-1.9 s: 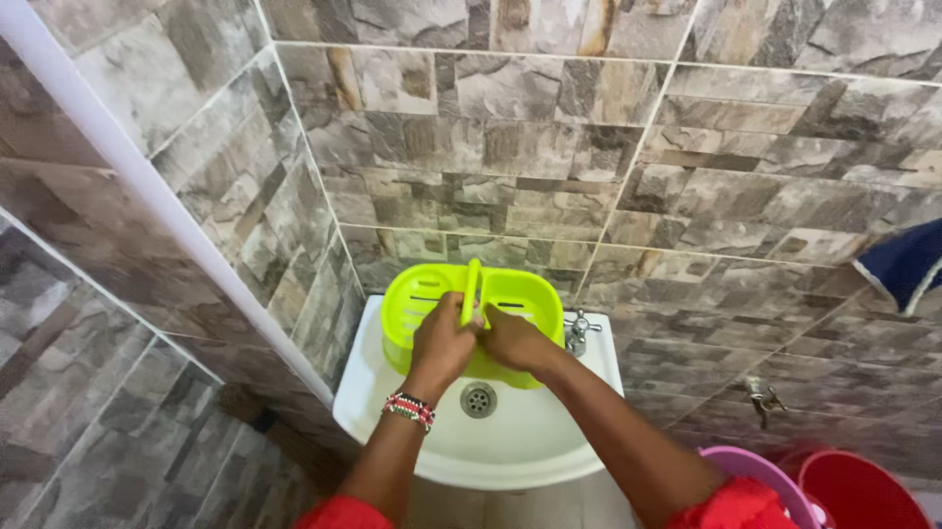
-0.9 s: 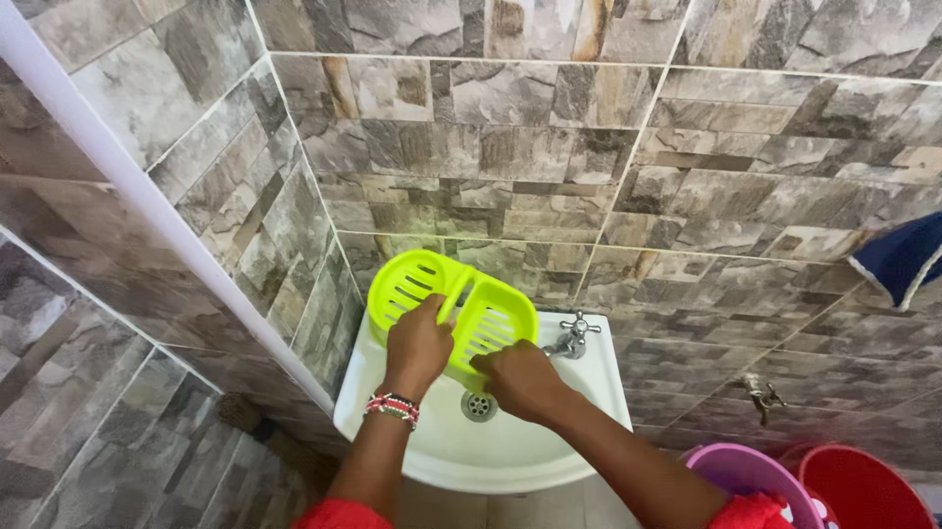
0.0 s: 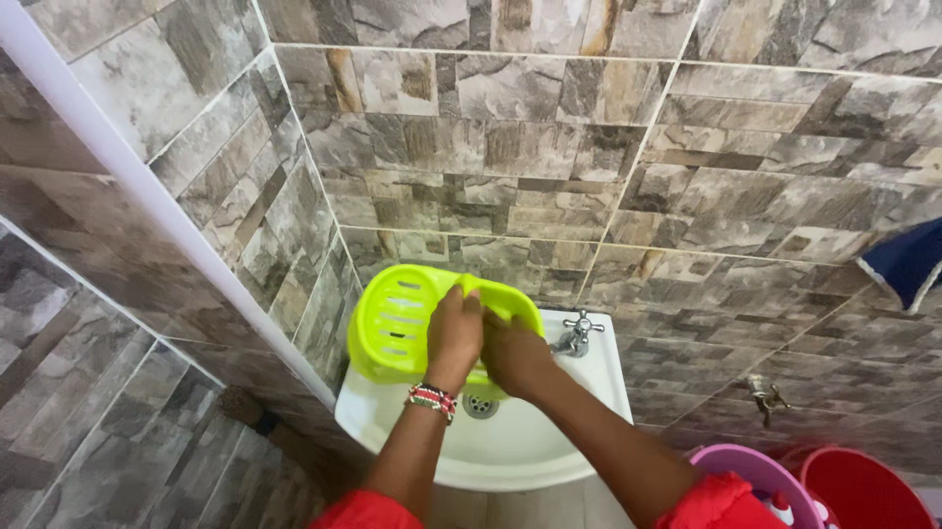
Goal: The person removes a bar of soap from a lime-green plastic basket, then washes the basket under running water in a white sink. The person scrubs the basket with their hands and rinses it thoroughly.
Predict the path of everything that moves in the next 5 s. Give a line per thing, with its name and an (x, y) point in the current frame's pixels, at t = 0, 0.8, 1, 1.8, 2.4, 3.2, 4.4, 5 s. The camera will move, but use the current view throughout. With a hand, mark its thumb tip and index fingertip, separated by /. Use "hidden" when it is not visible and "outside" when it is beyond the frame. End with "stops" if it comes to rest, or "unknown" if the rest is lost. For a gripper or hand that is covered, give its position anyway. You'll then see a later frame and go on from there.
lime-green plastic soap basket: (446, 326) (453, 324) (463, 322) (516, 344) (519, 318) (496, 334) (445, 314) (445, 263)
left hand: (475, 290)/(465, 290) (469, 295)/(467, 283) (489, 315)/(485, 283) (464, 314)/(457, 302) (461, 347)/(425, 267) (454, 296)/(458, 276) (463, 264)/(434, 216) (388, 255)/(356, 196)
right hand: (492, 346)/(492, 325) (509, 292)/(504, 283) (504, 287)/(509, 283) (500, 295)/(484, 293) (531, 265)/(515, 268) (483, 311)/(483, 328) (446, 236)/(471, 204) (526, 279)/(500, 296)

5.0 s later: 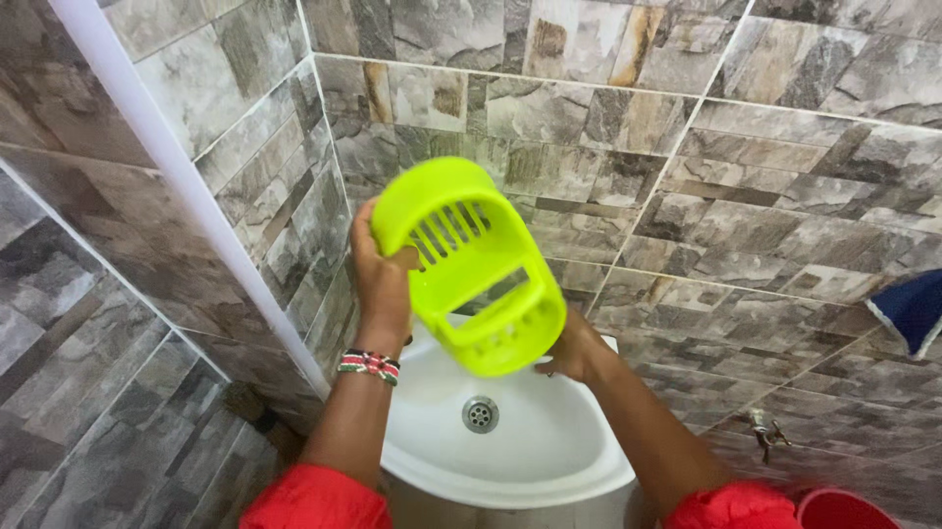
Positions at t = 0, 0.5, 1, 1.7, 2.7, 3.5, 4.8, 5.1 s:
lime-green plastic soap basket: (468, 269) (478, 318) (483, 325) (475, 358) (497, 393) stops
left hand: (416, 258)/(389, 200) (399, 322)/(401, 302) (401, 272)/(405, 274) (403, 310)/(401, 328) (472, 349)/(475, 333) (607, 358)/(590, 330) (476, 354)/(476, 341) (448, 368)/(433, 357)
right hand: (543, 289)/(515, 306) (566, 285)/(545, 282) (570, 289)/(551, 251) (555, 331)/(539, 317) (557, 396)/(548, 398) (549, 373)/(549, 375) (552, 374)/(545, 371) (548, 363)/(548, 368)

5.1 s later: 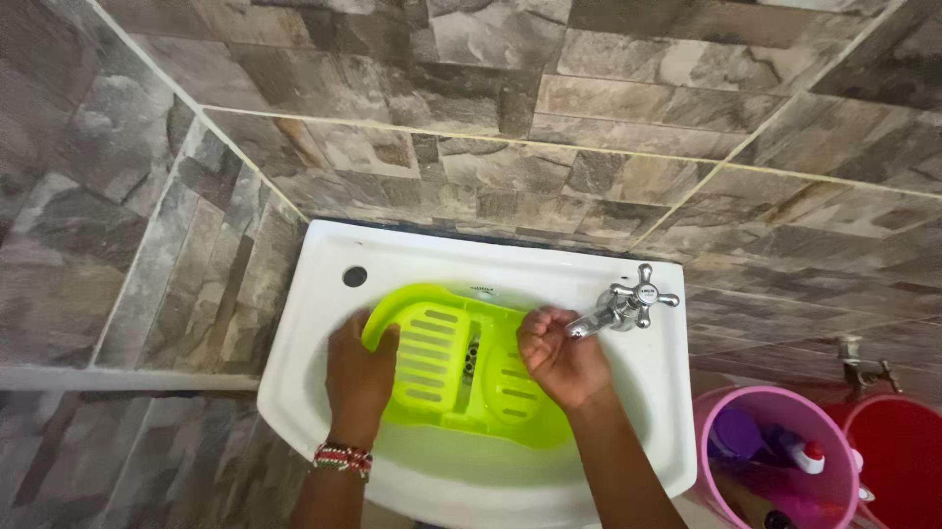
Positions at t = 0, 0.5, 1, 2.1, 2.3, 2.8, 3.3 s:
lime-green plastic soap basket: (468, 366) (461, 366) (461, 366) (472, 369) (484, 367) (493, 374) (473, 371)
left hand: (393, 330)/(369, 310) (630, 332)/(617, 288) (527, 312)/(504, 263) (380, 337)/(385, 332) (392, 333)/(402, 329) (399, 336)/(405, 333) (523, 415)/(532, 388)
right hand: (555, 313)/(555, 321) (563, 317)/(566, 327) (555, 321)/(559, 330) (483, 395)/(488, 352) (489, 377)/(515, 326) (542, 440)/(544, 345) (559, 316)/(538, 311)

